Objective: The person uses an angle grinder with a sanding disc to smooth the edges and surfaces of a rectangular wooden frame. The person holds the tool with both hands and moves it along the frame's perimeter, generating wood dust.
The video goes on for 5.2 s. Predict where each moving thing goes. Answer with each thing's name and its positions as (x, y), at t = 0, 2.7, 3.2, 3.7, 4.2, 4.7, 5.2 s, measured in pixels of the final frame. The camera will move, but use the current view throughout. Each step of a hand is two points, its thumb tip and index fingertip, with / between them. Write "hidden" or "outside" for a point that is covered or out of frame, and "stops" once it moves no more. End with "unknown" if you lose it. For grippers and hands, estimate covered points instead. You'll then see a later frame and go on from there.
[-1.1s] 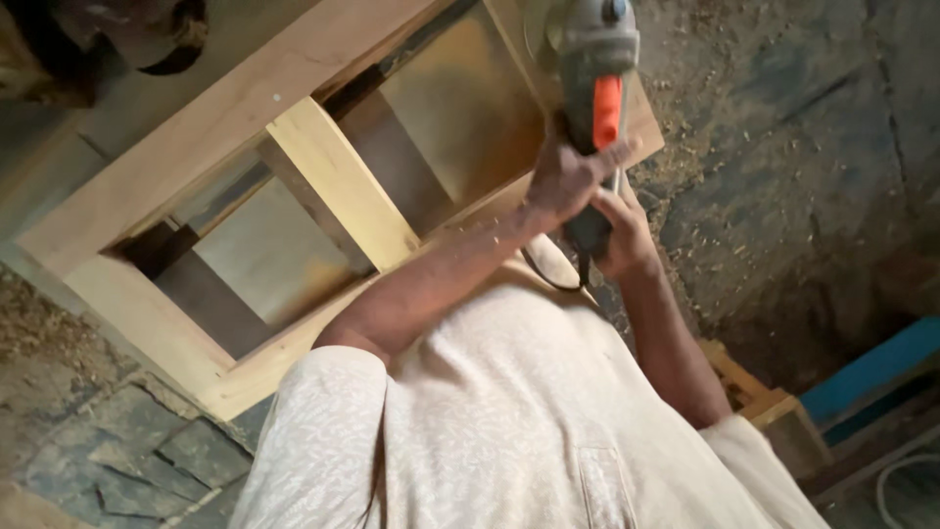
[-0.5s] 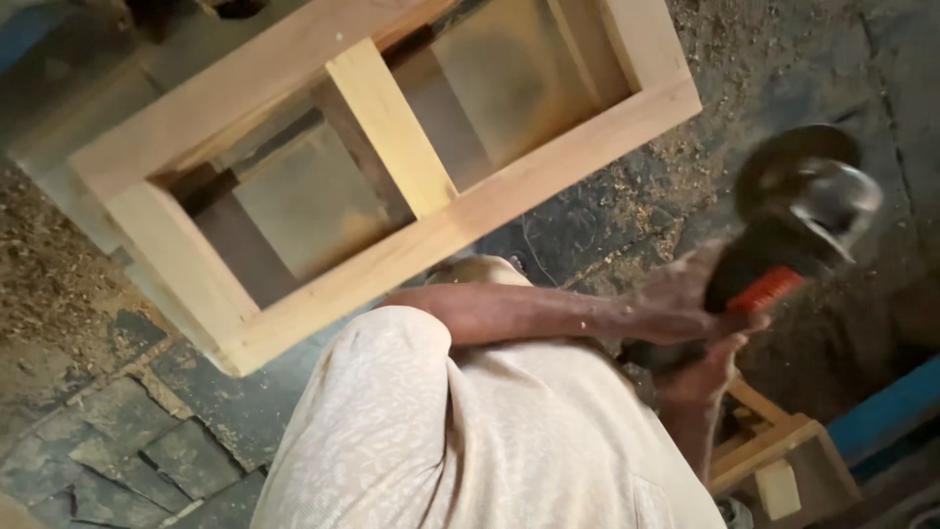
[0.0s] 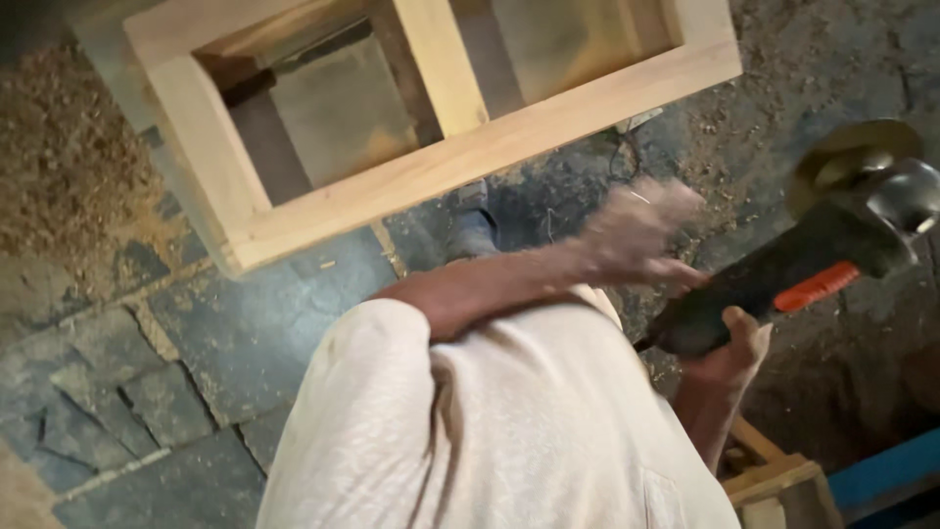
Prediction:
angle grinder with orange switch: (805, 264) (772, 274) (819, 257) (812, 255) (843, 259) (866, 242) (822, 202)
rectangular wooden frame with crossbar: (441, 51) (375, 20) (403, 40) (429, 57) (443, 64) (491, 46) (489, 94)
left hand: (698, 288)/(692, 210) outside unknown
right hand: (731, 316)/(721, 290) (719, 331)/(717, 296) (752, 311)/(749, 280) (748, 308)/(752, 274) (781, 311)/(778, 268) (808, 302)/(810, 256) (787, 280)/(770, 237)

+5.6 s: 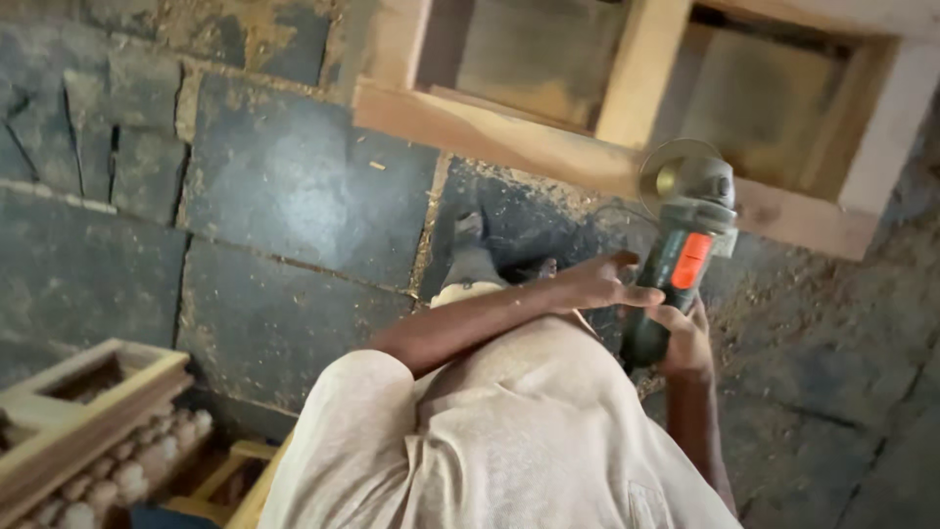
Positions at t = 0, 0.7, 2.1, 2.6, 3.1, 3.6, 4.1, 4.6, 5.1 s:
angle grinder with orange switch: (681, 256) (517, 221) (477, 236) (602, 235) (736, 249) (632, 219) (415, 164) (633, 242) (565, 186)
left hand: (655, 302)/(643, 268) (545, 237)/(512, 211) (501, 246)/(473, 223) (634, 255)/(600, 220) (774, 276)/(737, 223) (656, 244)/(621, 195) (435, 168)/(418, 150) (661, 269)/(629, 203) (588, 199)/(577, 166)
right hand: (659, 315)/(653, 279) (550, 289)/(544, 256) (504, 299)/(510, 257) (605, 299)/(611, 263) (718, 307)/(700, 287) (624, 281)/(615, 264) (442, 224)/(449, 189) (628, 310)/(623, 286) (575, 256)/(577, 231)

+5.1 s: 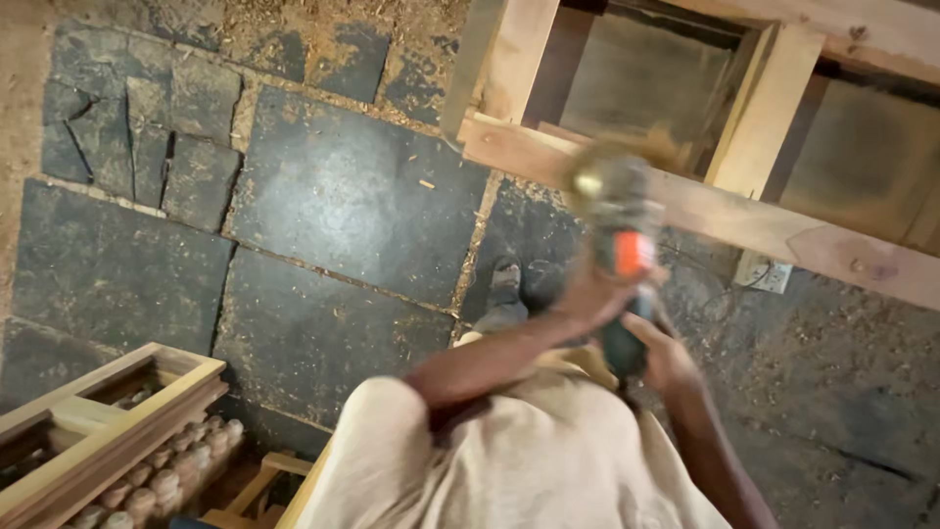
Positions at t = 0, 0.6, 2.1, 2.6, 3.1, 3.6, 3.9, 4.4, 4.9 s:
angle grinder with orange switch: (624, 250) (642, 243) (490, 159) (681, 255) (825, 339) (849, 364) (804, 352) (695, 300) (745, 326)
left hand: (657, 275)/(641, 234) (674, 266)/(644, 228) (521, 168)/(507, 158) (715, 288)/(701, 247) (835, 372)/(837, 340) (882, 400)/(874, 359) (830, 390)/(820, 351) (718, 338)/(706, 295) (772, 366)/(768, 330)
right hand: (630, 317)/(630, 288) (647, 313)/(642, 278) (516, 226)/(522, 196) (665, 320)/(657, 294) (798, 387)/(781, 356) (811, 404)/(778, 376) (771, 401)/(746, 372) (668, 361)/(661, 331) (722, 388)/(705, 354)

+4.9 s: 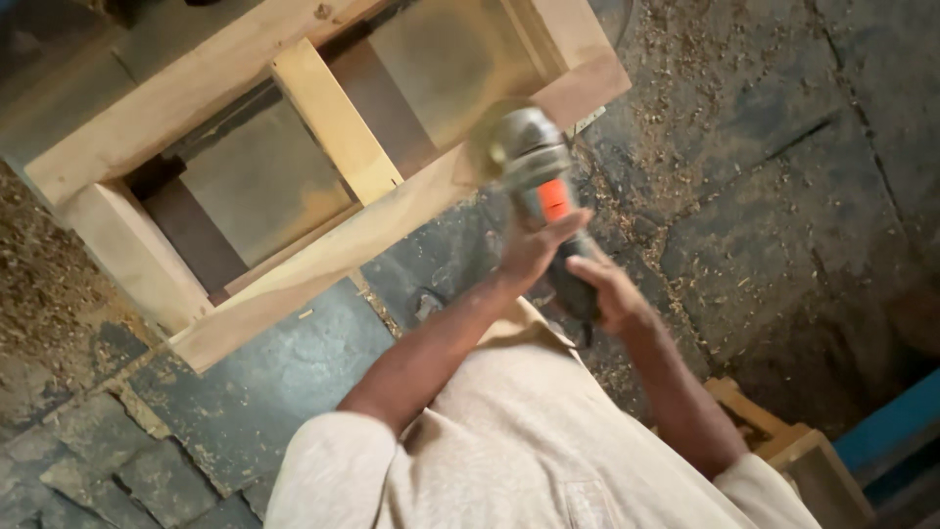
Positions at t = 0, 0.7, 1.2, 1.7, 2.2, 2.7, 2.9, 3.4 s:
angle grinder with orange switch: (546, 198) (527, 221) (655, 177) (656, 160) (631, 130) (558, 117) (586, 135) (555, 154)
left hand: (581, 215)/(562, 184) (561, 242)/(530, 209) (697, 203)/(676, 163) (689, 185)/(676, 143) (658, 154)/(643, 132) (585, 143)/(576, 119) (605, 162)/(595, 140) (579, 178)/(564, 157)
right hand: (573, 264)/(561, 237) (560, 284)/(549, 257) (664, 244)/(632, 230) (652, 220)/(623, 214) (624, 200)/(601, 187) (550, 192)/(543, 176) (574, 203)/(564, 181) (553, 220)/(542, 197)

